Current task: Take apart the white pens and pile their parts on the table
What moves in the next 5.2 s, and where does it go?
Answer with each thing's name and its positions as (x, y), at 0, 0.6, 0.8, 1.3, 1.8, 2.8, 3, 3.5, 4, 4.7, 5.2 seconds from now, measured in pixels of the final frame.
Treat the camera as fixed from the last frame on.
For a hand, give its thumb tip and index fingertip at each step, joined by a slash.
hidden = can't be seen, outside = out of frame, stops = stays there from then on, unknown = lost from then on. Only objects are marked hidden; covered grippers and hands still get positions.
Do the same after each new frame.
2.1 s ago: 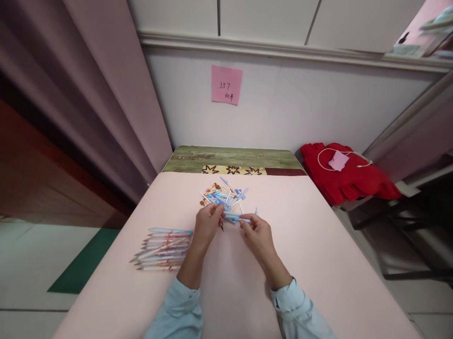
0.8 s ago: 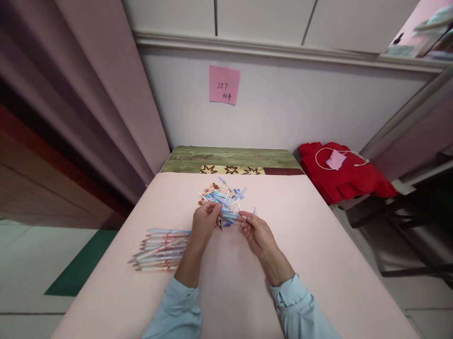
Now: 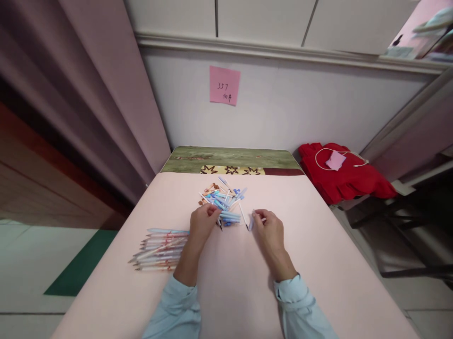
white pen with blue top: (170, 231) (170, 231) (170, 231) (171, 252) (166, 253) (264, 241) (255, 222) (256, 224) (261, 223) (260, 221) (261, 213)
left hand: (221, 211)/(219, 213) (206, 203)/(203, 203) (194, 205)/(193, 204) (164, 235)/(170, 234) (164, 235)/(169, 235) (206, 229)/(207, 225) (194, 241)/(195, 243) unknown
right hand: (255, 215)/(253, 215) (249, 215)/(248, 208) (246, 216)/(246, 209) (250, 216)/(249, 211) (252, 218)/(250, 213) (251, 218)/(249, 216) (260, 213)/(258, 212) stops

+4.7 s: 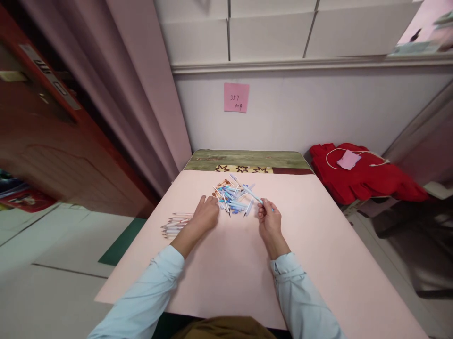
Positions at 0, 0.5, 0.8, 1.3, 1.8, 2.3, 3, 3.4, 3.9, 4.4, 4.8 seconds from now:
white pen with blue top: (253, 196) (253, 194) (249, 189) (240, 186) (237, 182) (238, 182) (235, 180) (236, 173) (235, 172) (233, 176) (232, 176)
left hand: (215, 214)/(220, 215) (239, 197)/(243, 199) (239, 189)/(241, 188) (236, 177)/(238, 176) (236, 179)/(237, 180) (238, 179)/(241, 179) (235, 175)/(239, 179) (239, 180)/(241, 180) (235, 179)/(226, 166) (234, 178)/(243, 179) (235, 178)/(238, 182)
right hand: (264, 200)/(263, 201) (263, 199)/(262, 198) (256, 197)/(255, 196) (242, 181)/(237, 189) (238, 184)/(238, 194) (239, 181)/(239, 192) (238, 181)/(237, 192) (247, 178)/(245, 186) (241, 183)/(239, 192) (236, 185)/(229, 192) (233, 184)/(231, 195)

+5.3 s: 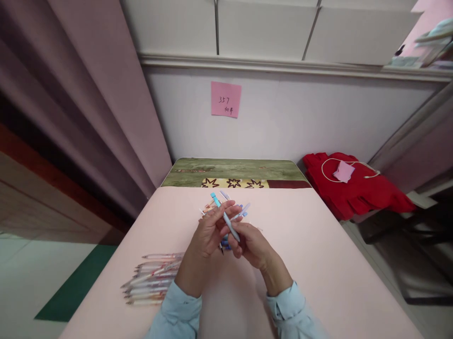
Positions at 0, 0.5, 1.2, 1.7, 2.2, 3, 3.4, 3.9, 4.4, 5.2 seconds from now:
white pen with blue top: (225, 216) (227, 214) (226, 213) (227, 212) (227, 213) (212, 212) (196, 210) (196, 211) (205, 210) (217, 207)
left hand: (226, 207)/(232, 203) (227, 210)/(233, 212) (227, 207)/(227, 205) (230, 207)/(230, 207) (231, 207)/(231, 208) (214, 207)/(214, 205) (198, 207)/(200, 205) (199, 208)/(201, 206) (208, 207)/(210, 204) (224, 207)/(225, 206)
right hand: (232, 221)/(223, 234) (233, 222)/(227, 235) (233, 217)/(227, 232) (236, 214)/(231, 230) (237, 212)/(231, 231) (235, 227)/(241, 228) (252, 220)/(252, 224) (242, 228)/(238, 222) (233, 228)/(233, 233) (244, 220)/(240, 219)

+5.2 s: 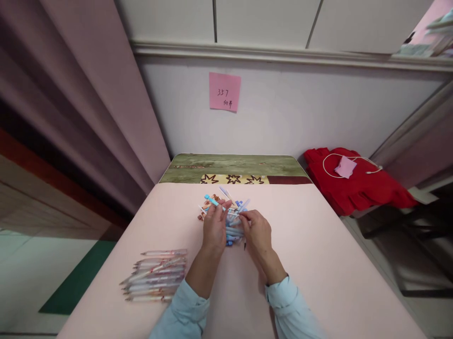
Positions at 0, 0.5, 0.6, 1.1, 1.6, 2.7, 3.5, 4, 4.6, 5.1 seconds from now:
white pen with blue top: (215, 203) (227, 205) (234, 207) (228, 215) (222, 223) (244, 213) (245, 207) (238, 213) stops
small blue pen cap: hidden hidden hidden hidden hidden (229, 213) (236, 205) (223, 203) (216, 204) (220, 206)
left hand: (223, 203)/(223, 203) (237, 208)/(234, 205) (239, 209)/(240, 204) (222, 201)/(227, 201) (213, 201)/(218, 208) (231, 211)/(230, 210) (236, 207)/(236, 204) (230, 203)/(228, 209) (224, 203)/(222, 205) (227, 206)/(226, 206)
right hand: (243, 216)/(239, 215) (243, 211)/(238, 217) (243, 208)/(235, 222) (230, 216)/(227, 227) (223, 225)/(219, 231) (246, 215)/(244, 212) (246, 209)/(246, 206) (242, 210)/(241, 213) (246, 214)/(241, 213) (248, 216)/(242, 214)

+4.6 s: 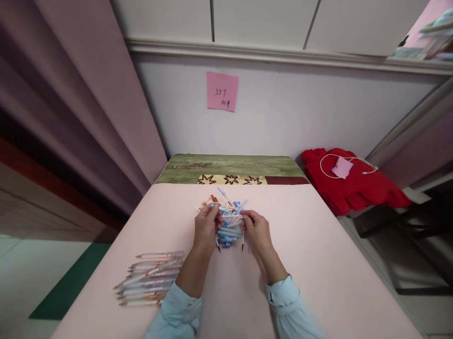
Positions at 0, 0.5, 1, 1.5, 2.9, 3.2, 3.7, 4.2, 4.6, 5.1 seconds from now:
white pen with blue top: (236, 216) (236, 216) (234, 212) (235, 214) (242, 265) (240, 266) (241, 265) (241, 269) (242, 277) (240, 270)
small blue pen cap: (214, 205) (217, 207) hidden hidden (223, 285) (227, 293) (222, 277) (233, 273) (235, 277) (232, 266)
left hand: (222, 204)/(220, 206) (224, 207)/(224, 207) (230, 210)/(231, 211) (230, 206)/(228, 216) (234, 284)/(227, 273) (240, 290)/(232, 291) (231, 278)/(224, 270) (233, 268)/(234, 266) (236, 272)/(234, 270) (230, 268)/(230, 264)
right hand: (244, 215)/(239, 214) (246, 217)/(240, 215) (237, 213)/(236, 214) (236, 215)/(236, 223) (247, 278)/(249, 283) (248, 280)/(249, 285) (248, 278)/(249, 283) (248, 280)/(247, 280) (245, 283)/(244, 280) (248, 279)/(246, 278)

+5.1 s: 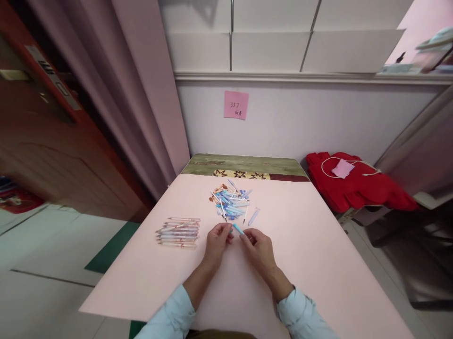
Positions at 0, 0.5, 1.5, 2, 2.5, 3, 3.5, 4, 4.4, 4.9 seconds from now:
white pen with blue top: (239, 230) (254, 197) (231, 205) (234, 205) (229, 208) (232, 206) (223, 211) (247, 206) (243, 207) (247, 204)
small blue pen cap: (233, 226) (219, 203) hidden hidden hidden hidden (216, 199) hidden hidden hidden
left hand: (231, 225)/(232, 226) (226, 200)/(224, 198) (230, 198)/(239, 201) (233, 201)/(239, 207) (229, 201)/(232, 208) (231, 200)/(236, 202) (218, 196)/(219, 198) (216, 196)/(219, 198) (232, 206)/(230, 195) (231, 205)/(231, 200)
right hand: (243, 235)/(242, 237) (254, 200)/(251, 202) (232, 204)/(231, 214) (233, 206)/(233, 221) (227, 209)/(223, 217) (234, 203)/(236, 219) (223, 212)/(226, 227) (249, 208)/(247, 211) (246, 209)/(245, 204) (254, 206)/(252, 208)

